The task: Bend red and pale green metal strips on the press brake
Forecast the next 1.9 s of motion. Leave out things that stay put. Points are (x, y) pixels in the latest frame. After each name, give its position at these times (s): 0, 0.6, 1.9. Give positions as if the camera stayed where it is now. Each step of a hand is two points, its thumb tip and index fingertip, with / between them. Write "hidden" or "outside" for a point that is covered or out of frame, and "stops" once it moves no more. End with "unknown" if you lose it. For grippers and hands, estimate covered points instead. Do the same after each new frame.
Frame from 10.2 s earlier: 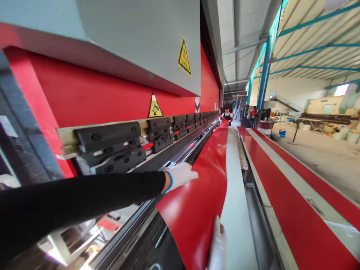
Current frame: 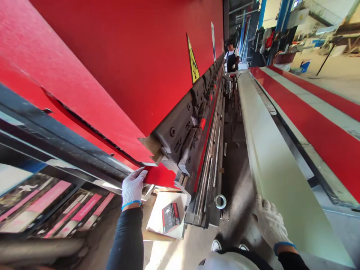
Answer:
left hand: (147, 171)/(146, 167) (147, 172)/(147, 168) (134, 159)/(133, 155)

